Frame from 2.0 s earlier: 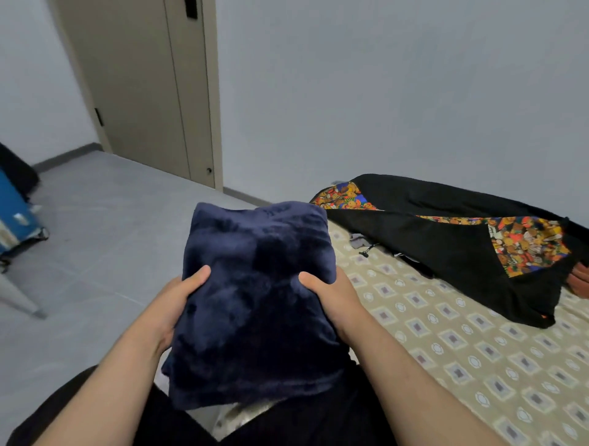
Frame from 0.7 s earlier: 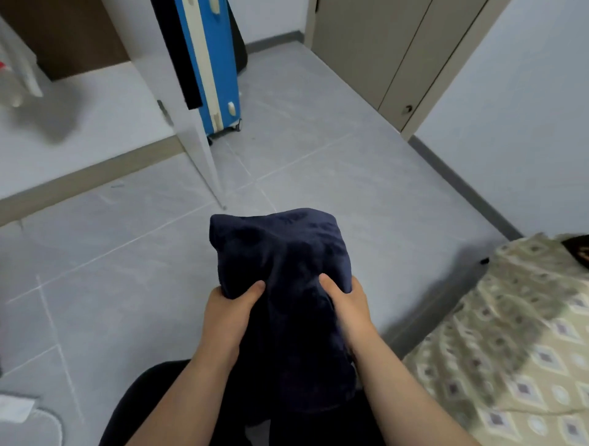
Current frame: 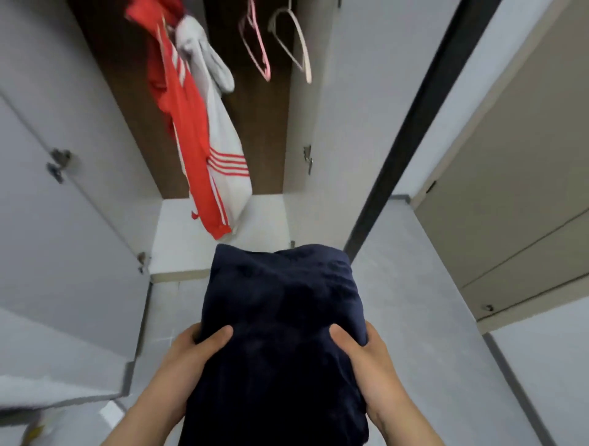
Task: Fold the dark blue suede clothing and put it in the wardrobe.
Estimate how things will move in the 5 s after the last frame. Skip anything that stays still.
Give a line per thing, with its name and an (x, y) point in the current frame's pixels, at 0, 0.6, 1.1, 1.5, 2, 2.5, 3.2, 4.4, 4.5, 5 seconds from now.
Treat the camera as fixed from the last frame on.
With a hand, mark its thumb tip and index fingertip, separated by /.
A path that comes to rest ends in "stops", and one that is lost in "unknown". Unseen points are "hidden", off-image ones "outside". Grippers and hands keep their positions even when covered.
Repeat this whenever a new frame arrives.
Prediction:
dark blue suede clothing: (279, 349) (56, 39) outside outside outside outside outside outside outside outside
left hand: (240, 338)/(231, 326) (26, 58)/(36, 51) outside outside outside outside outside outside outside outside
right hand: (330, 332)/(333, 320) outside outside outside outside outside outside outside outside outside

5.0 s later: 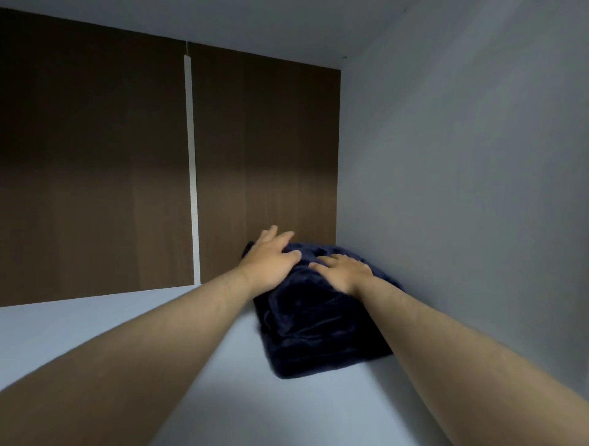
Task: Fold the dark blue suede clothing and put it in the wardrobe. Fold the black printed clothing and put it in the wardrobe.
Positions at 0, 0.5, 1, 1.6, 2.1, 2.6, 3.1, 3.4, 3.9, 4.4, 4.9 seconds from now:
dark blue suede clothing: (318, 308) (321, 304) (329, 314) outside hidden hidden hidden hidden hidden hidden hidden
left hand: (296, 249)/(291, 233) (295, 275)/(291, 268) (315, 279)/(305, 288) unknown
right hand: (308, 262)/(315, 255) (318, 266)/(323, 260) (402, 331)/(403, 300) unknown

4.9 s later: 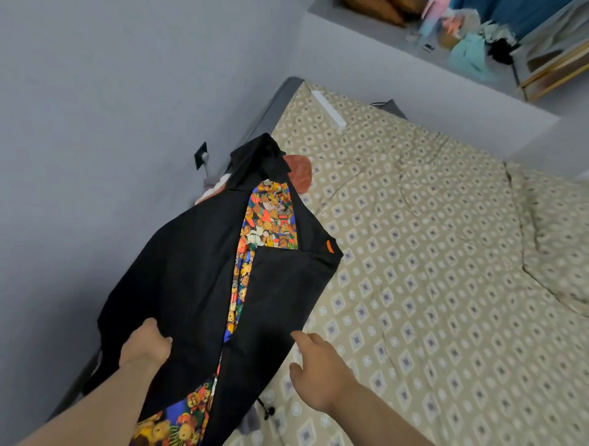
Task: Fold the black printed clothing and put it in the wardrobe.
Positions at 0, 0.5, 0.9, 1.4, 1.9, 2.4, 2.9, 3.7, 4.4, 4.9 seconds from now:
black sweatshirt with bear print: (221, 294) (259, 310) (389, 392) (536, 414) outside outside outside outside hidden outside
left hand: (169, 338)/(156, 335) (241, 334)/(234, 351) (460, 386)/(473, 355) (444, 408)/(395, 387) unknown
right hand: (293, 360)/(289, 330) (285, 347)/(277, 343) outside outside unknown

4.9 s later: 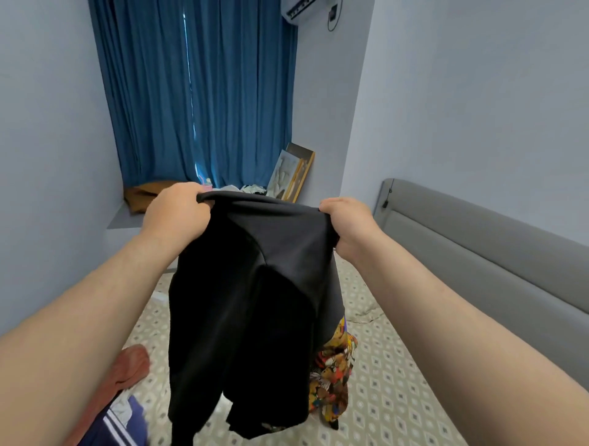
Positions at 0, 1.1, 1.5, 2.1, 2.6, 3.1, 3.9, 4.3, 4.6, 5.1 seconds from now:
black sweatshirt with bear print: (258, 308) (299, 305) (250, 321) (311, 290) (289, 288) (261, 288) (286, 276) (299, 295) (285, 298) (301, 295)
left hand: (200, 203)/(205, 200) (254, 206)/(264, 206) (289, 186)/(292, 184) (225, 249)/(229, 256) (236, 145)/(240, 156) (266, 94)/(276, 100) (263, 213)/(254, 194) (259, 198)/(268, 197) (264, 191)/(271, 197) (296, 211)/(245, 163)
right hand: (320, 213)/(318, 207) (331, 195)/(330, 196) (292, 233)/(286, 226) (341, 192)/(342, 193) (364, 221)/(363, 231) (276, 266)/(272, 251) (281, 215)/(282, 212) (326, 208)/(341, 182) (333, 295)/(324, 299) (342, 189)/(331, 198)

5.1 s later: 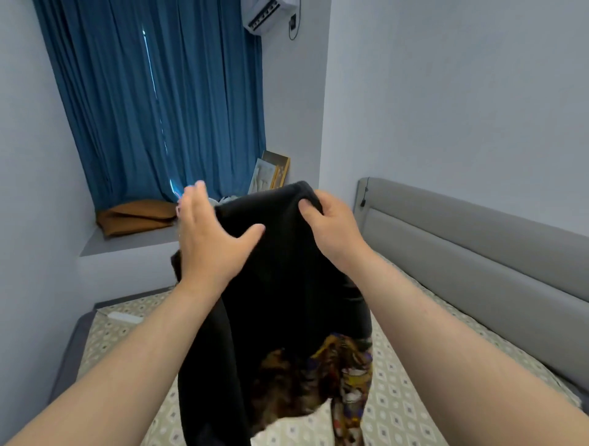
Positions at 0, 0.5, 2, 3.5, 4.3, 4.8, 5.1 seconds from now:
black sweatshirt with bear print: (271, 308) (281, 333) (202, 337) (391, 332) (399, 379) (370, 391) (366, 378)
left hand: (260, 224)/(202, 181) (287, 212)/(291, 209) (199, 195)/(204, 205) (329, 253)/(316, 252) (354, 357)/(349, 357) (323, 364)/(324, 371) (319, 352)/(320, 359)
right hand: (302, 198)/(292, 208) (337, 196)/(325, 194) (232, 318)/(215, 303) (478, 256)/(517, 272) (416, 324)/(423, 332) (392, 351)/(397, 357) (385, 337)/(391, 342)

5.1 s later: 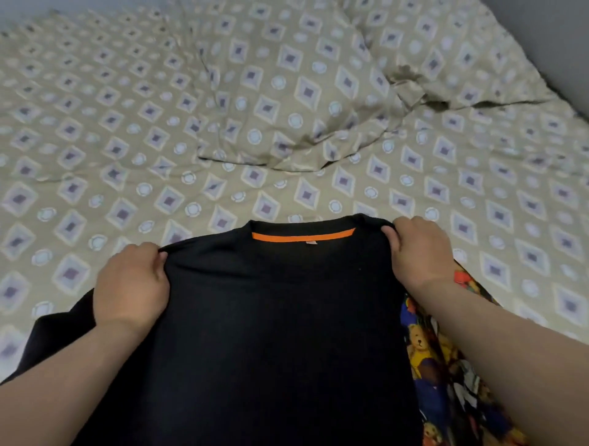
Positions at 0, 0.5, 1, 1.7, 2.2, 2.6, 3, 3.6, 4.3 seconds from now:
black sweatshirt with bear print: (281, 345) (312, 362) (355, 377) (394, 318) (431, 347) (435, 398) outside outside outside
left hand: (156, 250)/(152, 272) (198, 289)/(195, 255) (492, 354)/(451, 285) (479, 375)/(432, 309) (481, 362)/(436, 298) (478, 335)/(451, 296) (205, 358)/(190, 312) outside outside
right hand: (390, 223)/(403, 241) (521, 367)/(520, 347) outside outside outside outside (386, 335)/(388, 264) outside/(64, 406) outside/(67, 390)

